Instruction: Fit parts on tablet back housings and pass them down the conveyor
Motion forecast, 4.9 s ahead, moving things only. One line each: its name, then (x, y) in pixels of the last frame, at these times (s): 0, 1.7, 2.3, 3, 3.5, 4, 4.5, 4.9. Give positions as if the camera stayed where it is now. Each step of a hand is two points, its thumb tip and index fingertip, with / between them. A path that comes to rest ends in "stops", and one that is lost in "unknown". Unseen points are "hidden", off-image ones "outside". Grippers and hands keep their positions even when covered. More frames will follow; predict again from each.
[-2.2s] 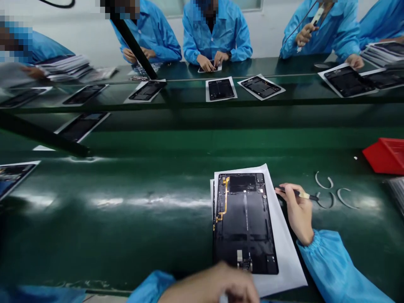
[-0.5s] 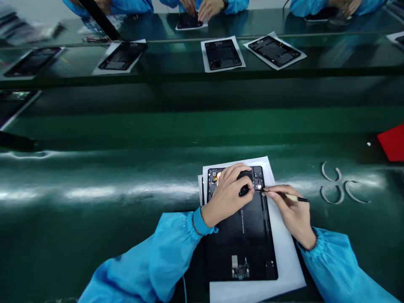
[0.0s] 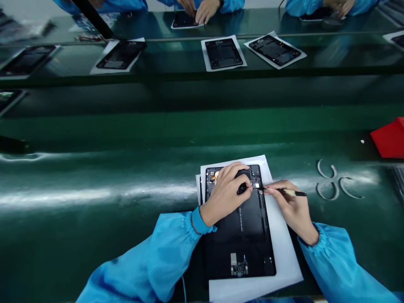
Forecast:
black tweezers with tape band: (284, 192) outside outside outside (288, 213) (357, 215) (263, 242) (264, 243)
white adhesive backing strip: hidden (231, 294) (260, 272) (262, 270) (259, 216) (336, 187) (340, 188) (340, 188)
left hand: (248, 187)/(249, 189) outside outside outside unknown
right hand: (269, 191)/(267, 191) outside outside/(257, 296) outside/(275, 301) (284, 210)/(277, 206) (344, 208)/(341, 204) (269, 232)/(251, 219) (267, 231)/(252, 218)

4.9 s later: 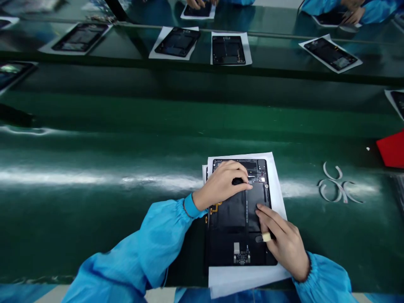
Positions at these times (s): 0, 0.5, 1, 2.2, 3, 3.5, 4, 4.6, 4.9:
black tablet back housing: (241, 212) (241, 212) (241, 212) (246, 218) (248, 233) (255, 184) (208, 99) (194, 83) (194, 83)
white protective sheet: (247, 221) (247, 221) (247, 221) (256, 232) (259, 244) (262, 193) (211, 106) (197, 87) (197, 87)
black tweezers with tape band: (265, 237) (265, 236) (262, 273) (276, 191) (283, 191) (305, 166) (297, 163) (298, 182) (286, 189)
left hand: (252, 187)/(247, 186) (252, 188)/(246, 187) (251, 187)/(253, 175) (213, 197)/(209, 196) (211, 194)/(210, 192) (203, 184)/(218, 177) (180, 104)/(187, 109) (229, 159)/(232, 154) (240, 185)/(245, 180)
right hand: (269, 226)/(255, 212) (269, 226)/(255, 213) (259, 243)/(247, 224) (271, 189)/(279, 198) (271, 193)/(272, 188) (287, 163)/(284, 157) (293, 158)/(285, 168) (298, 172)/(287, 182) (270, 190)/(272, 188)

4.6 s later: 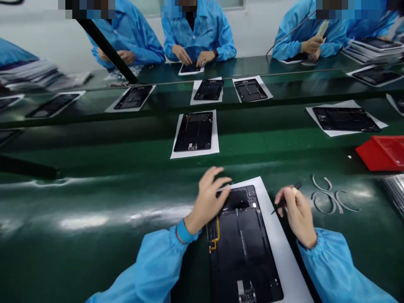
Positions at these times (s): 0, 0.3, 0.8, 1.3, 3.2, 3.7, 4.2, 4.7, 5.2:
black tweezers with tape band: (287, 198) (278, 207) (277, 211) (284, 299) outside (287, 234) (354, 213) (267, 244) (266, 246)
white adhesive backing strip: hidden hidden hidden (232, 286) (258, 276) (262, 259) (326, 193) (323, 192) (323, 192)
left hand: (225, 184)/(228, 179) (238, 208)/(242, 202) (237, 220)/(239, 217) outside outside unknown
right hand: (285, 189)/(278, 200) (264, 209)/(267, 207) (265, 213)/(261, 214) (267, 297)/(254, 299) outside/(268, 297) (280, 234)/(280, 243) (338, 205)/(339, 204) (268, 238)/(256, 229) (268, 238)/(256, 229)

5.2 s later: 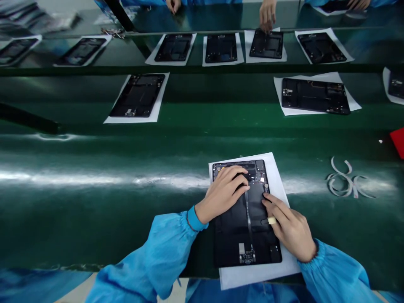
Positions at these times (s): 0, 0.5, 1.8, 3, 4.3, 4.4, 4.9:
black tablet back housing: (246, 212) (246, 212) (246, 212) (246, 212) (257, 226) (259, 224) (171, 118)
white protective sheet: (254, 220) (254, 220) (254, 220) (254, 220) (261, 231) (262, 229) (174, 122)
black tweezers with tape band: (271, 220) (270, 221) (269, 222) (257, 229) (278, 214) (280, 216) (281, 210)
left hand: (247, 187)/(247, 187) (247, 194)/(246, 197) (249, 183)/(248, 183) (249, 184)/(245, 177) (228, 230)/(229, 213) (233, 236)/(224, 210) (150, 131)/(143, 121)
right hand: (274, 213)/(262, 203) (276, 214)/(262, 203) (274, 214)/(260, 202) (255, 220)/(249, 204) (284, 206)/(278, 195) (285, 207)/(278, 195) (281, 203)/(276, 193)

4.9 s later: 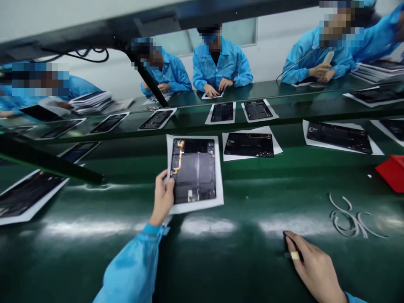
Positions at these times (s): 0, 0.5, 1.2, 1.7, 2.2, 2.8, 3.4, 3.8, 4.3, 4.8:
black tablet back housing: (193, 171) (200, 147) (196, 157) stops
black tablet back housing: (249, 144) (249, 144) (244, 144) (251, 219) (253, 243) stops
white protective sheet: (195, 173) (199, 150) (195, 160) stops
white protective sheet: (251, 143) (251, 143) (245, 146) (247, 225) (255, 249) stops
black tweezers with tape band: (293, 255) (292, 254) (289, 254) (303, 247) (312, 239) (306, 231) (308, 231) (308, 231) (309, 229) (309, 225)
left hand: (174, 179)/(170, 171) (200, 154)/(199, 148) (220, 147)/(219, 148) (244, 251)/(240, 245) outside (279, 217)/(281, 211) (280, 218)/(280, 214) (273, 215)/(274, 218) (269, 215)/(269, 218) (267, 216)/(269, 218)
right hand: (291, 245)/(285, 234) (293, 244)/(286, 236) (294, 242)/(284, 238) (295, 239)/(287, 220) (300, 235)/(297, 239) (289, 226)/(288, 226) (290, 226)/(289, 228) (291, 225)/(290, 226) (293, 222)/(292, 223) (293, 219)/(292, 219)

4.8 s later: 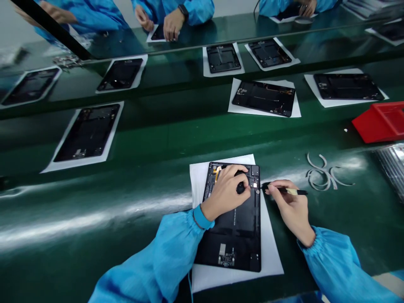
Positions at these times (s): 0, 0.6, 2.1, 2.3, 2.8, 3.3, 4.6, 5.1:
black tweezers with tape band: (287, 190) (277, 187) (293, 184) (294, 180) (295, 205) outside (315, 192) (321, 207)
white adhesive backing strip: hidden hidden hidden hidden hidden (224, 273) (282, 179) (325, 175)
left hand: (245, 187)/(246, 190) (245, 188)/(245, 190) (245, 184)/(248, 181) (236, 185)/(238, 176) (235, 220)/(236, 222) (228, 300)/(226, 285) unknown
right hand: (271, 187)/(270, 187) (261, 187)/(261, 187) (274, 185)/(275, 184) (282, 179)/(282, 178) (290, 201)/(277, 204) outside (314, 193)/(305, 182) (316, 207)/(310, 193)

